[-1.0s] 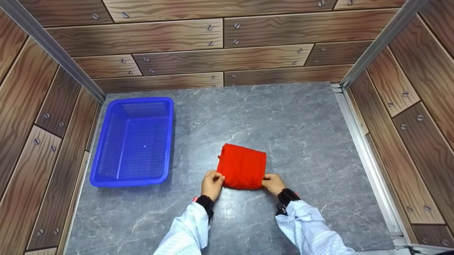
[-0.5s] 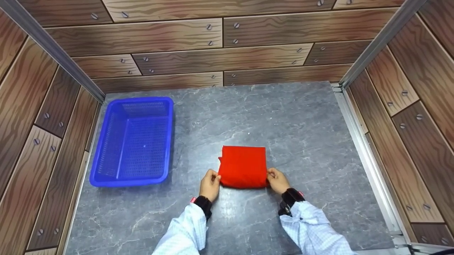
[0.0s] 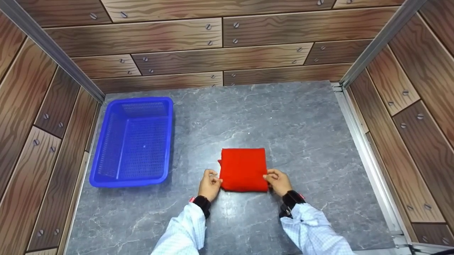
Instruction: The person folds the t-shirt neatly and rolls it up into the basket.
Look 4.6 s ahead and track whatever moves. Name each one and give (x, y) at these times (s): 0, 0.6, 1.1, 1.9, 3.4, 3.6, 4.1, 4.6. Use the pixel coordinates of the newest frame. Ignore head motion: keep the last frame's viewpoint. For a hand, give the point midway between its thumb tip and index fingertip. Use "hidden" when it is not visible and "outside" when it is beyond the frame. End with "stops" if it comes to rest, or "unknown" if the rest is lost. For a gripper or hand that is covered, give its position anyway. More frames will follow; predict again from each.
folded red t-shirt: (243, 170) (243, 168) (243, 168) (243, 172) (176, 139) (163, 141) (139, 147) (136, 153)
left hand: (226, 178) (246, 170) (244, 169) (233, 173) (163, 142) (150, 145) (126, 151) (126, 160)
right hand: (270, 175) (255, 170) (256, 168) (267, 172) (207, 141) (195, 144) (172, 147) (167, 148)

